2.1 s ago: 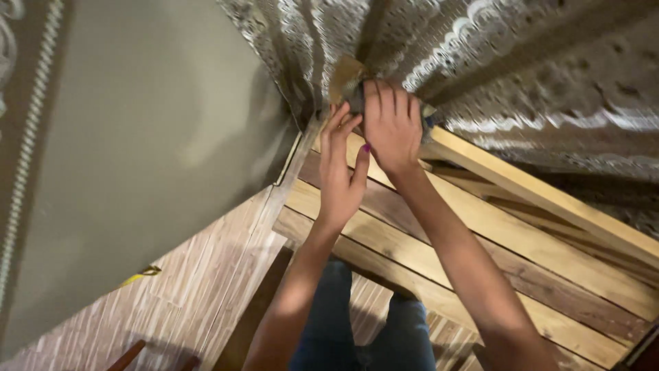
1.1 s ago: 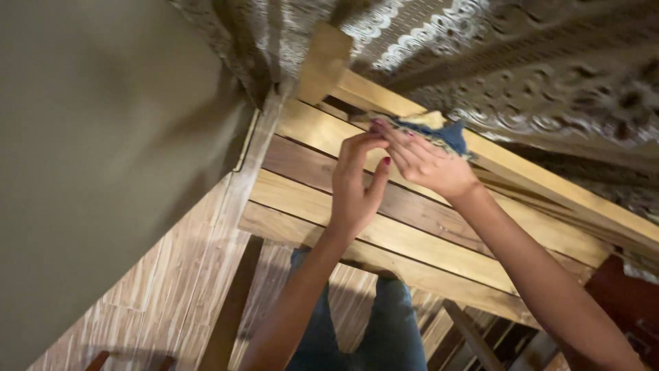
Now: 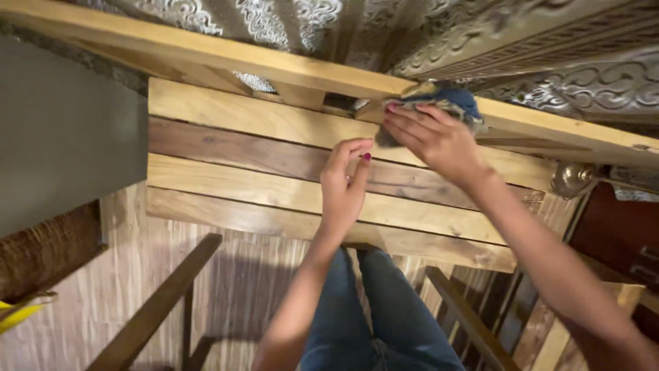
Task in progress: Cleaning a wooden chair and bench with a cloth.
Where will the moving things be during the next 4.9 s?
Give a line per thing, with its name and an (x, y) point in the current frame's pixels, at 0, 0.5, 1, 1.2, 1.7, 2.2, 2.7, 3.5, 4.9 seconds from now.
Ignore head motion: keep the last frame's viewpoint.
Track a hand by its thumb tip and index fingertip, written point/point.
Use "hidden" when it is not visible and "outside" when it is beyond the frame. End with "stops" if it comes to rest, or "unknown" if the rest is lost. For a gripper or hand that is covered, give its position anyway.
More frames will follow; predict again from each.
grey-green and blue cleaning rag: (438, 107) (411, 98) (521, 120) (590, 133) (615, 154) (609, 153) outside (573, 158) (495, 147)
left hand: (365, 159)/(367, 142) (370, 146)/(367, 129) (491, 170)/(484, 145) (549, 186)/(545, 164) (574, 196)/(564, 172) (563, 185)/(561, 166) outside (566, 177)/(554, 163) (502, 168)/(486, 154)
right hand: (410, 141)/(387, 119) (392, 118)/(366, 106) (506, 141)/(486, 128) (565, 153)/(552, 142) (586, 182)/(577, 169) (592, 168)/(579, 155) outside (559, 171)/(552, 161) (492, 162)/(483, 155)

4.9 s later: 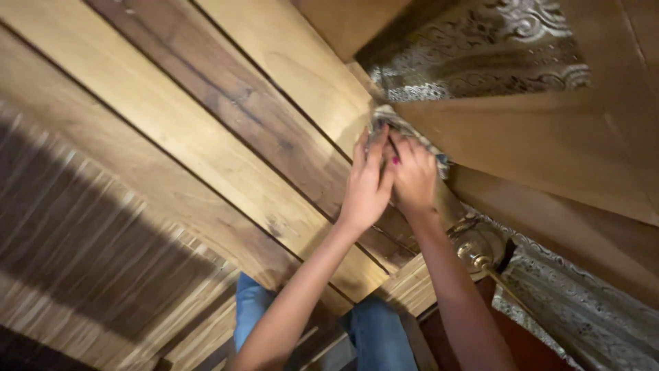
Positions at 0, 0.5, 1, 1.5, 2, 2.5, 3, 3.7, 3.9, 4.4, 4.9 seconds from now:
grey-green and blue cleaning rag: (404, 130) outside outside (305, 17) outside outside outside outside outside hidden outside
left hand: (391, 163)/(383, 125) (422, 120)/outside (305, 26)/outside (294, 48)/(272, 6) (240, 44)/(243, 9) unknown
right hand: (389, 158)/(385, 140) (380, 45)/outside (345, 46)/(345, 16) (302, 68)/(294, 32) (143, 2)/outside outside outside outside outside unknown

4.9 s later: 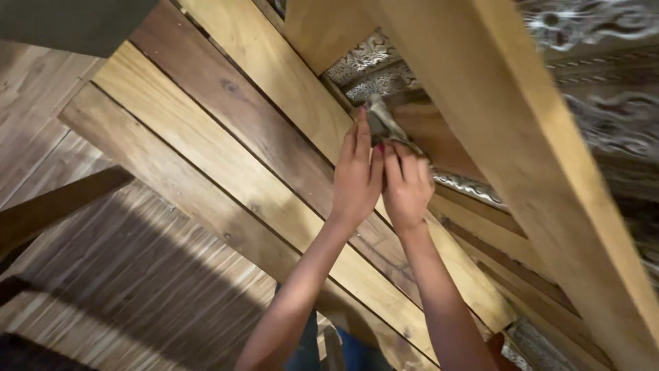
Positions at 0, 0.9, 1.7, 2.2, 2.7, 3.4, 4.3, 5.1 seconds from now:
grey-green and blue cleaning rag: (387, 124) outside (295, 38) (250, 48) outside outside outside outside
left hand: (379, 147)/(359, 109) (321, 77)/(285, 4) (303, 85)/(290, 48) (265, 146)/(242, 71) outside (243, 14)/outside outside/(261, 304) outside
right hand: (389, 162)/(389, 142) (346, 64)/(340, 24) (308, 69)/(301, 43) (279, 91)/(267, 53) outside outside outside unknown

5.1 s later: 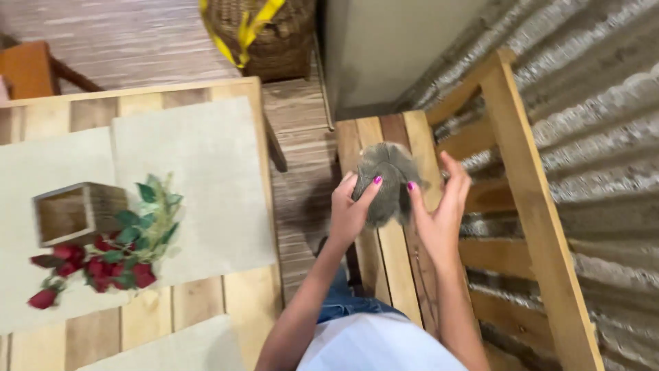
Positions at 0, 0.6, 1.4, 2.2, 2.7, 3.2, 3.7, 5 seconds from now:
grey-green and blue cleaning rag: (389, 182) (306, 113) (222, 45) (112, 27) (80, 21) (36, 19) outside outside
left hand: (378, 184)/(380, 180) (299, 144)/(311, 125) (230, 66)/(231, 61) (128, 55)/(127, 62) (94, 30)/(95, 38) (35, 30)/(33, 42) outside outside
right hand: (412, 188)/(443, 157) (326, 121)/(327, 109) (213, 31)/(212, 29) outside outside outside/(8, 2) outside outside

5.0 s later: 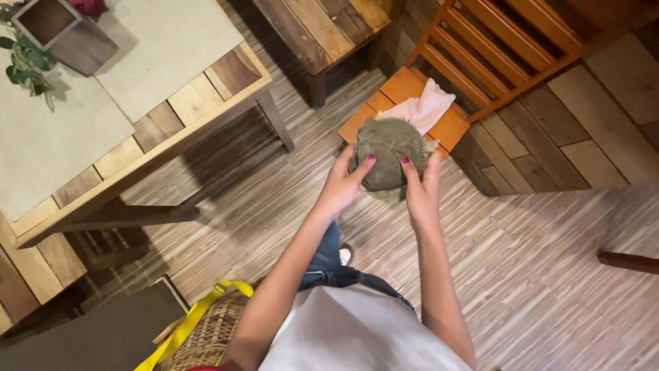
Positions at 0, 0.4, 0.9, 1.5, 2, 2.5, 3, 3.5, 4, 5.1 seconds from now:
grey-green and blue cleaning rag: (389, 155) (404, 119) (387, 88) (428, 120) (418, 145) (411, 125) (389, 154) (382, 154) (364, 167) (394, 152)
pink cloth: (424, 107) (424, 107) (424, 107) (424, 107) (424, 107) (424, 107) (424, 107) (424, 107) (424, 107) (404, 133)
orange wooden chair: (438, 93) (438, 93) (438, 93) (438, 93) (438, 93) (438, 93) (438, 93) (400, 125) (389, 138) (406, 128)
left hand: (373, 158)/(372, 145) (388, 117)/(391, 108) (364, 99)/(360, 87) (419, 138)/(413, 122) (421, 163)/(417, 151) (398, 162)/(400, 155) (391, 172)/(386, 170) (378, 164)/(373, 166) (363, 176)/(360, 179) (384, 159)/(374, 159)
right hand: (406, 160)/(419, 142) (421, 117)/(438, 100) (401, 74)/(406, 50) (449, 113)/(471, 71) (431, 166)/(422, 126) (424, 126)/(417, 112) (390, 162)/(392, 146) (386, 161)/(382, 143) (368, 174)/(364, 156) (397, 153)/(395, 145)

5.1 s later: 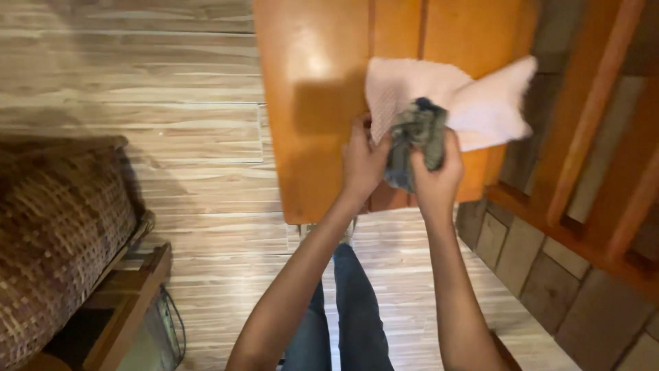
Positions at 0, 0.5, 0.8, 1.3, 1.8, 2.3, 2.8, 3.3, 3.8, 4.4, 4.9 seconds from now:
grey-green and blue cleaning rag: (416, 139) (480, 215) hidden hidden hidden hidden hidden hidden hidden hidden hidden
pink cloth: (458, 101) (416, 74) outside hidden hidden hidden hidden hidden hidden hidden hidden
orange wooden chair: (453, 103) (453, 103) (453, 103) (453, 103) (453, 103) (453, 103) (453, 103) (453, 103) (453, 103) (469, 75) (452, 75)
left hand: (387, 133)/(371, 114) (419, 213)/(420, 175) (324, 353)/(312, 249) unknown
right hand: (420, 147)/(431, 128) (473, 233)/(499, 204) unknown

